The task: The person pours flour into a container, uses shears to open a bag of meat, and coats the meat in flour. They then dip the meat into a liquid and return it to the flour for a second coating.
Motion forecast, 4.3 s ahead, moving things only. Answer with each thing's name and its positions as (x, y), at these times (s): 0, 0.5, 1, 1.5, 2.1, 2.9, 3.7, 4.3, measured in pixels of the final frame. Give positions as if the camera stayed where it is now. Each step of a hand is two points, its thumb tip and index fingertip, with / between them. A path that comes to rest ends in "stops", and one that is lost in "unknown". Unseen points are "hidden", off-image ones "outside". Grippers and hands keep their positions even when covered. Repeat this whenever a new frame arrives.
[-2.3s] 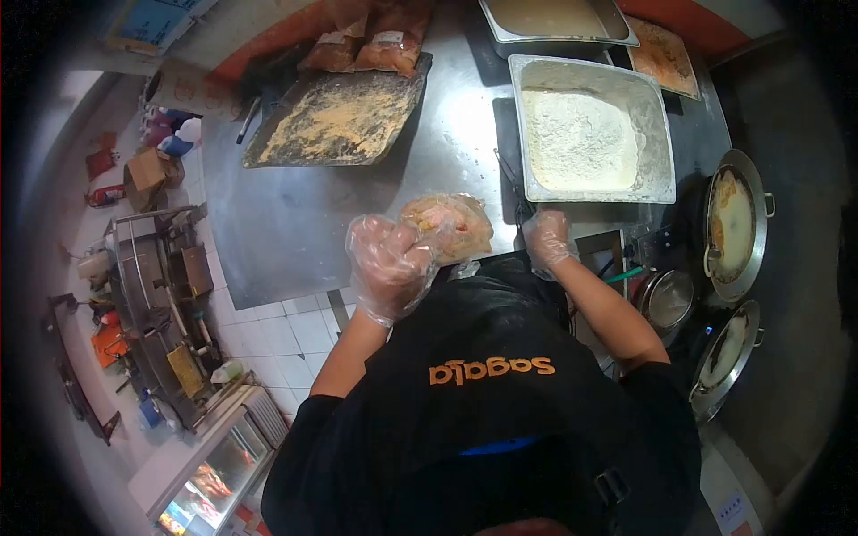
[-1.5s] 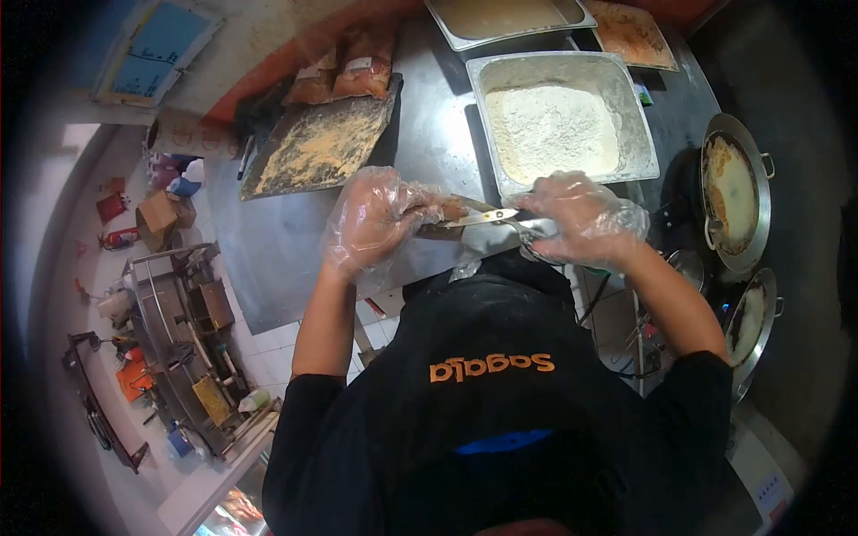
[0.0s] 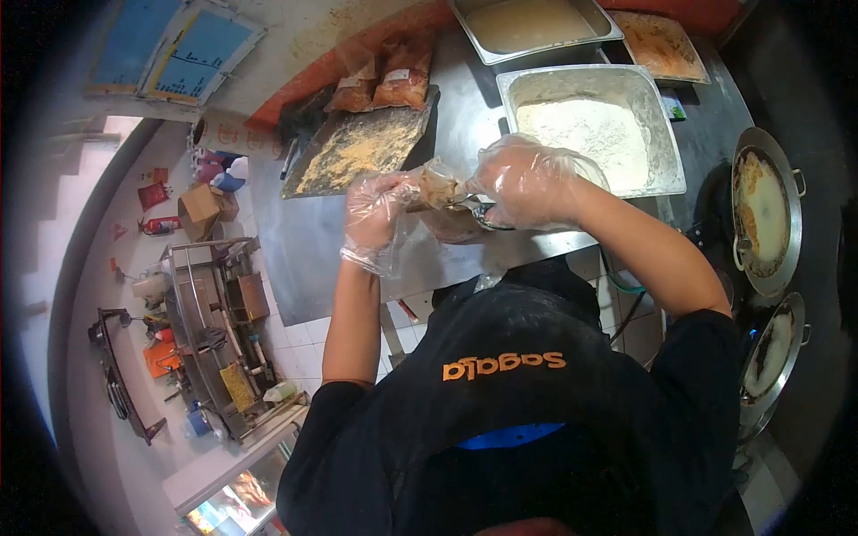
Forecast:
black-handled kitchen shears: (475, 209) (462, 216) (574, 251) hidden hidden hidden hidden (520, 229)
clear plastic meat bag: (448, 212) (439, 216) (447, 208) (484, 215) (511, 218) (617, 172) (593, 157) (599, 136)
bunch of raw chicken pieces: (452, 221) (446, 223) (452, 208) (484, 215) (505, 239) (592, 186) (574, 181) (590, 142)
left hand: (414, 188)/(415, 184) (393, 187)/(393, 182) (343, 202)/(359, 197) (363, 190)/(385, 191) (163, 166)/(193, 125) (476, 13)/outside (565, 108)/(581, 131) (573, 89)/(614, 116)
right hand: (494, 215)/(494, 193) (489, 214)/(491, 207) (580, 278)/(578, 253) (487, 252)/(489, 213) (482, 280)/(455, 243) (570, 263)/(546, 224) (604, 165)/(596, 168) (620, 110)/(603, 126)

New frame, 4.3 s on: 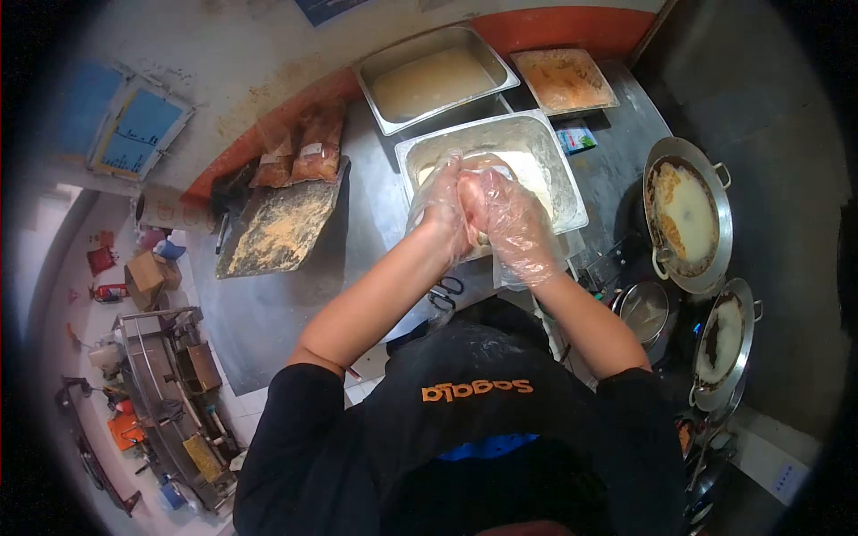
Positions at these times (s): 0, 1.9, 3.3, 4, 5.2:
clear plastic meat bag: (480, 198) (289, 155) hidden hidden hidden
left hand: (454, 156)/(499, 173) (208, 244)/(219, 220) (169, 372)/(170, 355) (208, 288)/(208, 258) (496, 200)/(469, 187)
right hand: (491, 174)/(482, 188) (543, 184)/(538, 195) (259, 323)/(271, 295) (285, 350)/(282, 342) (496, 188)/(505, 169)

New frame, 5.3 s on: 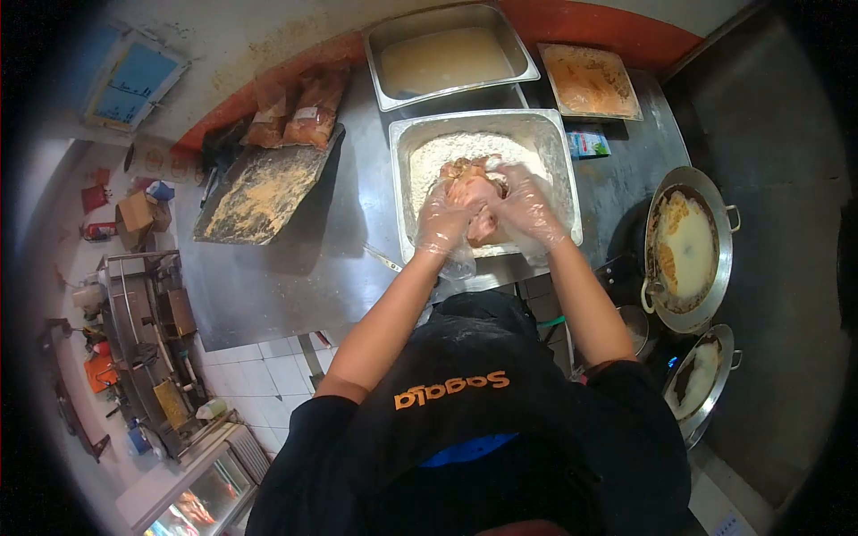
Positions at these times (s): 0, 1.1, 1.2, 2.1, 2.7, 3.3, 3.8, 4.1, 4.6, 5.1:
left hand: (485, 203)/(463, 181) (464, 203)/(455, 186) (454, 203)/(450, 188) (448, 184)/(438, 177) (452, 167)/(446, 163) (442, 171)/(438, 162) (453, 169)/(436, 165) (447, 221)/(440, 219) (460, 193)/(450, 180) (465, 194)/(450, 180)
right hand: (485, 191)/(499, 169) (482, 195)/(476, 176) (483, 200)/(480, 186) (523, 162)/(524, 172) (488, 163)/(489, 158) (491, 162)/(499, 157) (505, 148)/(514, 157) (521, 197)/(524, 176) (505, 222)/(526, 213) (520, 180)/(522, 194)

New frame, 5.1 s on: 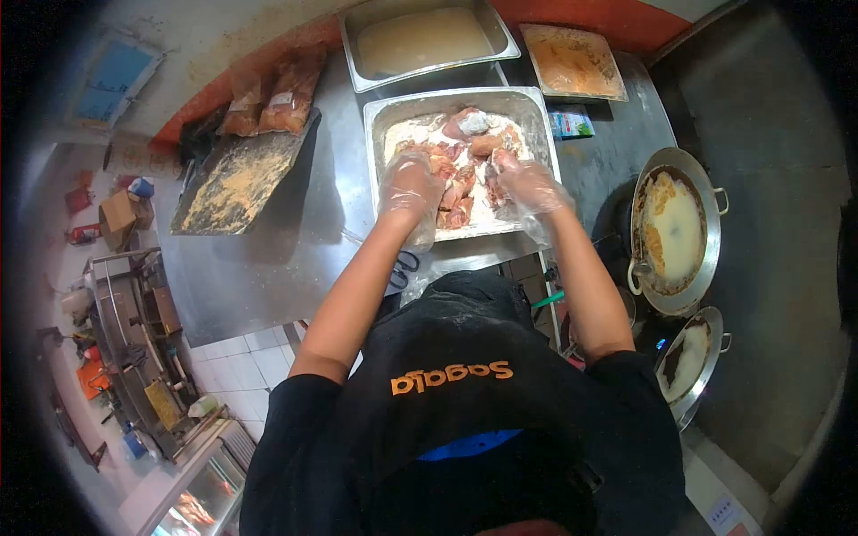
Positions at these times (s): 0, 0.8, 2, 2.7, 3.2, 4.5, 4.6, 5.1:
bunch of raw chicken pieces: (464, 177) (458, 172) (452, 177) (449, 181) (442, 179) (464, 185) (469, 187) (461, 181)
left hand: (442, 174)/(427, 160) (429, 136)/(424, 144) (437, 166)/(443, 161) (434, 169)/(447, 178) (434, 152)/(436, 151) (438, 160)/(418, 156) (450, 168)/(441, 166) (441, 169)/(457, 165)
right hand: (499, 158)/(502, 173) (473, 124)/(478, 135) (474, 172)/(483, 172) (470, 167)/(481, 159) (451, 148)/(461, 156) (486, 155)/(502, 155) (488, 171)/(499, 175) (457, 177)/(475, 149)

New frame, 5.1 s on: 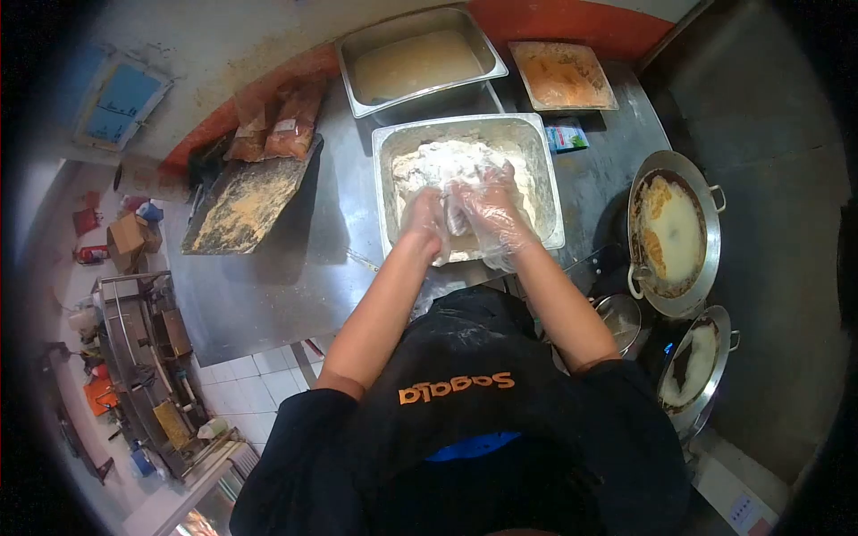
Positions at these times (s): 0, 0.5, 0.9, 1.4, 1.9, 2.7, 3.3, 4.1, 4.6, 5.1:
left hand: (438, 187)/(454, 183) (432, 175)/(437, 172) (427, 197)/(432, 186) (429, 142)/(408, 154) (443, 157)/(416, 152) (441, 196)/(406, 168) (434, 190)/(422, 178) (449, 191)/(428, 177) (455, 189)/(437, 175) (437, 201)/(422, 185)
right hand: (455, 195)/(471, 167) (459, 162)/(466, 156) (494, 190)/(497, 164) (482, 232)/(484, 192) (482, 223)/(479, 196) (480, 204)/(484, 181) (475, 187)/(481, 161) (479, 188)/(491, 153) (481, 177)/(488, 164) (496, 212)/(503, 191)

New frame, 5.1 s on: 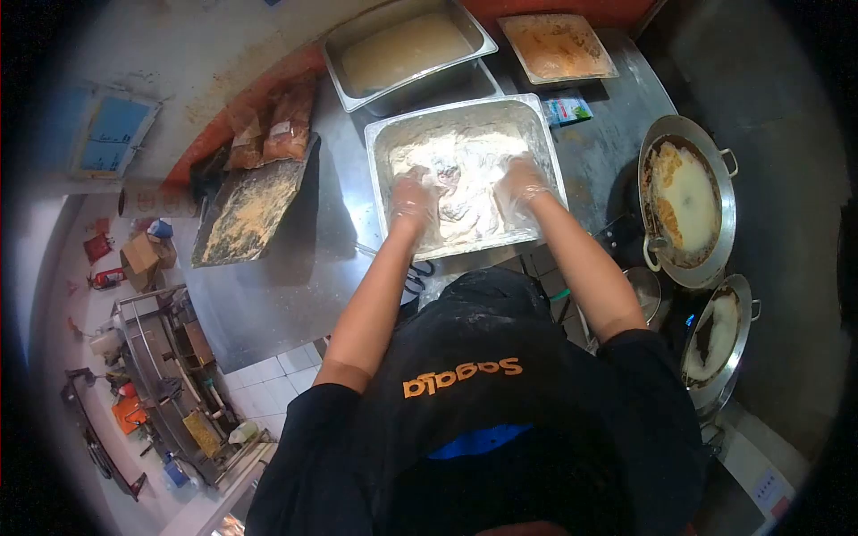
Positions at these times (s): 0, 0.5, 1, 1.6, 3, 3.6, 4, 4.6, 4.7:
bunch of raw chicken pieces: (465, 190) (467, 185) (463, 188) (464, 177) (391, 209) (391, 209) (447, 194) stops
flour-coated chicken piece: hidden hidden hidden (431, 158) (255, 249) (251, 261) stops
flour-coated chicken piece: hidden hidden hidden (484, 153) (271, 244) (274, 249) stops
left hand: (438, 186)/(423, 172) (451, 173)/(442, 158) (428, 184)/(424, 183) (448, 176)/(434, 164) (250, 259)/(241, 256) (261, 241)/(251, 224) (433, 213)/(432, 209) (428, 197)/(425, 189) (422, 183)/(422, 175)
right hand: (502, 192)/(507, 170) (466, 173)/(483, 158) (478, 171)/(496, 146) (474, 161)/(488, 161) (271, 245)/(277, 233) (470, 184)/(482, 167) (485, 200)/(482, 186) (478, 182)/(497, 167) (481, 175)/(500, 162)

